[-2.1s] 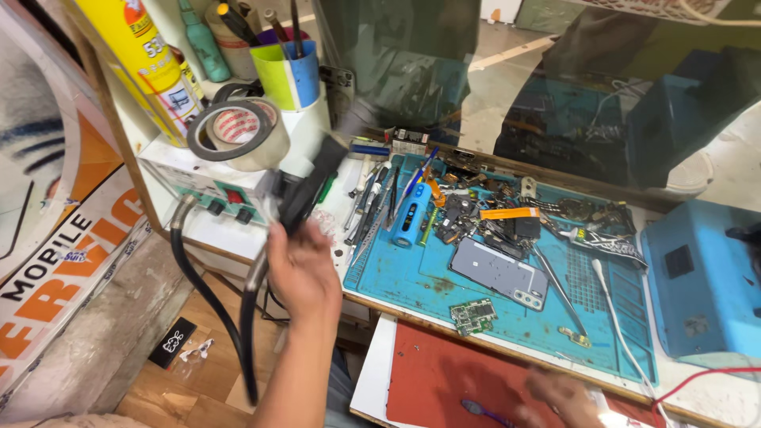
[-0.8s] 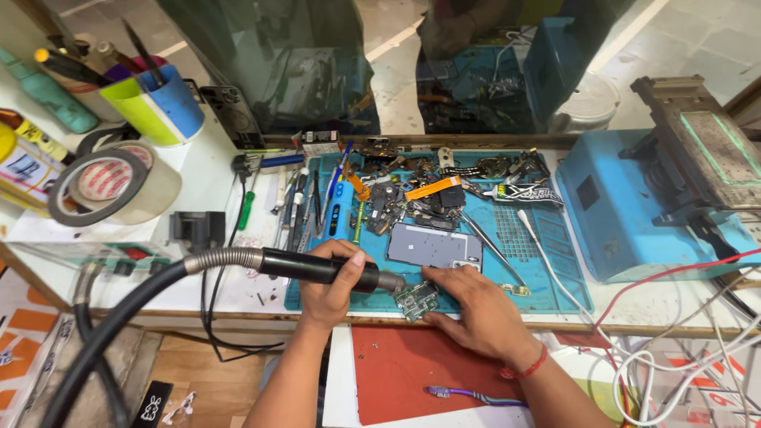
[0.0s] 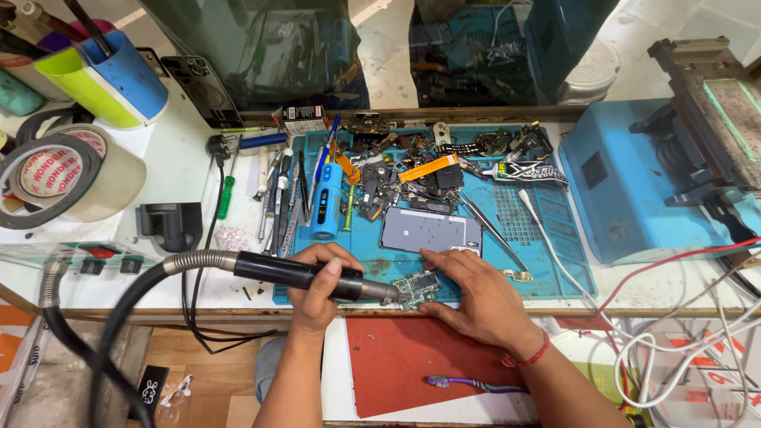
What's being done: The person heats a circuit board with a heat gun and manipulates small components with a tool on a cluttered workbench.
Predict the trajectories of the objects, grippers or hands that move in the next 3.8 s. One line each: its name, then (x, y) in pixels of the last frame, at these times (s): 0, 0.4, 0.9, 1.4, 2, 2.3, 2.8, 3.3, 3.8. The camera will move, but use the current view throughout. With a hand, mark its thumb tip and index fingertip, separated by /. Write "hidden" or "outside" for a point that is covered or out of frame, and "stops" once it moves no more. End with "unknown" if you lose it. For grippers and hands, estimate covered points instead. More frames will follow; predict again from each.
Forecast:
black hot air gun with hose: (303, 276) (306, 279) (299, 279) (288, 283) (295, 289) (297, 269) (303, 274) (311, 277) (310, 283)
left hand: (332, 262)/(340, 267) (346, 266)/(348, 274) (338, 265)/(340, 272) (331, 264)/(336, 270) (341, 270)/(342, 269) (343, 249)/(344, 256) (346, 254)/(349, 263) (354, 258)/(356, 265) (355, 263)/(356, 268)

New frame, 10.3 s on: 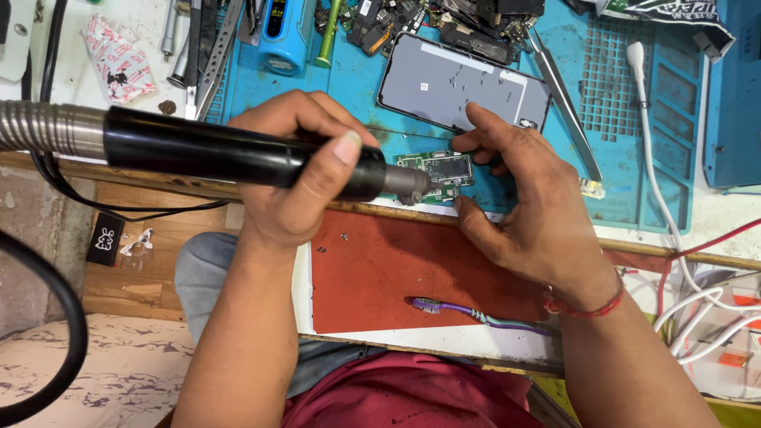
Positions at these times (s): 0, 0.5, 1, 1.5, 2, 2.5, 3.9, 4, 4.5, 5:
black hot air gun with hose: (245, 156) (242, 167) (248, 161) (248, 166) (256, 169) (262, 174) (281, 182) (273, 181) (268, 178) (261, 175)
small green circuit board: (436, 176) (440, 178) (442, 178) (446, 178) (447, 185) (451, 181) (428, 193) (429, 193) (427, 189) (425, 188)
left hand: (344, 134)/(337, 148) (337, 139)/(334, 151) (345, 142)/(339, 146) (343, 148)/(337, 154) (345, 151)/(341, 154) (341, 151)/(337, 155) (371, 161)/(360, 154) (367, 161)/(363, 157) (356, 160)/(353, 156) (351, 153)/(348, 150)
right hand: (465, 204)/(474, 106) (468, 204)/(472, 110) (465, 209)/(469, 112) (467, 207)/(473, 113) (462, 214)/(468, 121) stops

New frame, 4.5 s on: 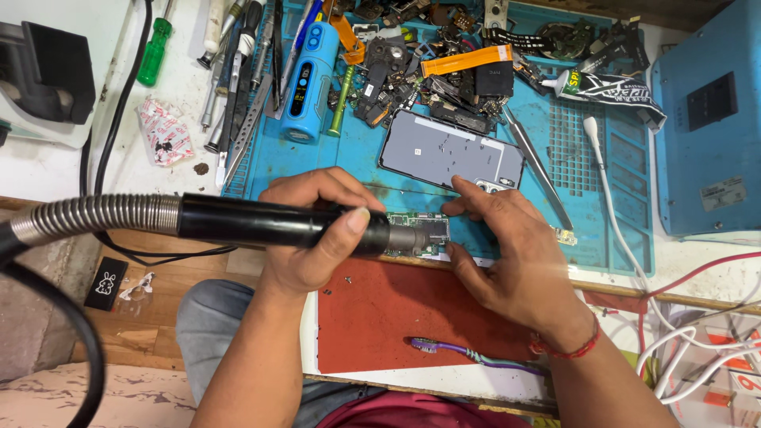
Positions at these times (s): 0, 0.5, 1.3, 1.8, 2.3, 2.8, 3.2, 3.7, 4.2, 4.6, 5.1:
left hand: (359, 211)/(356, 207) (355, 205)/(352, 202) (350, 201)/(345, 197) (357, 206)/(353, 202) (348, 205)/(344, 204) (353, 205)/(347, 202) (350, 196)/(347, 199) (348, 193)/(347, 197) (352, 203)/(349, 204) (355, 195)/(351, 199) (366, 202)/(359, 204)

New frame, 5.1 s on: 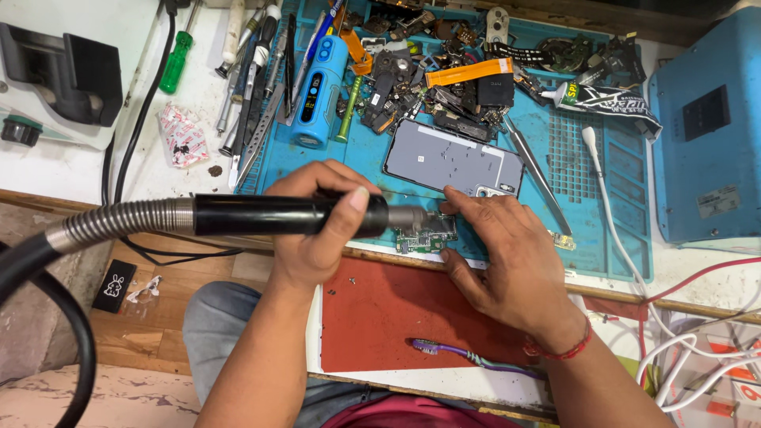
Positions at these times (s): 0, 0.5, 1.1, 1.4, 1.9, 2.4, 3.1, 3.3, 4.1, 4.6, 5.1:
black hot air gun with hose: (291, 215) (291, 221) (288, 224) (292, 224) (288, 215) (288, 224) (297, 227) (299, 229) (293, 229) (301, 236) (295, 235)
left hand: (366, 201)/(361, 203) (367, 205)/(360, 205) (359, 204)/(356, 203) (371, 209)/(361, 208) (365, 203)/(358, 204) (369, 203)/(358, 202) (380, 215)/(367, 207) (380, 214)/(366, 207) (368, 207)/(356, 206) (377, 214)/(365, 209) (371, 210)/(360, 210)
right hand: (447, 254)/(450, 188) (447, 253)/(455, 184) (447, 252)/(452, 183) (446, 252)/(451, 183) (457, 243)/(454, 181) (455, 241)/(453, 180) (454, 242)/(456, 180) (454, 242)/(457, 180) (459, 242)/(464, 176) unknown

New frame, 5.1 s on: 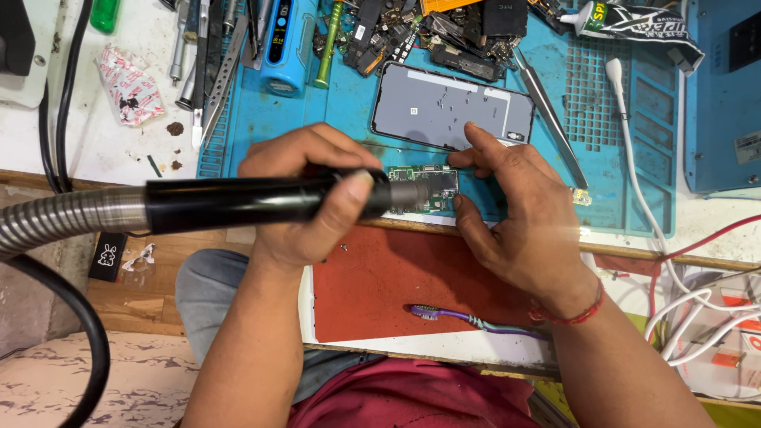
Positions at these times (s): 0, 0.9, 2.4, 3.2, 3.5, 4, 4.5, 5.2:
black hot air gun with hose: (269, 200) (262, 199) (258, 191) (257, 188) (276, 198) (277, 200) (264, 193) (257, 198)
left hand: (357, 167)/(345, 167) (348, 171)/(339, 163) (351, 161)/(342, 159) (338, 160)/(335, 159) (354, 170)/(345, 163) (357, 173)/(348, 166) (345, 168)/(342, 167) (338, 166)/(333, 162)

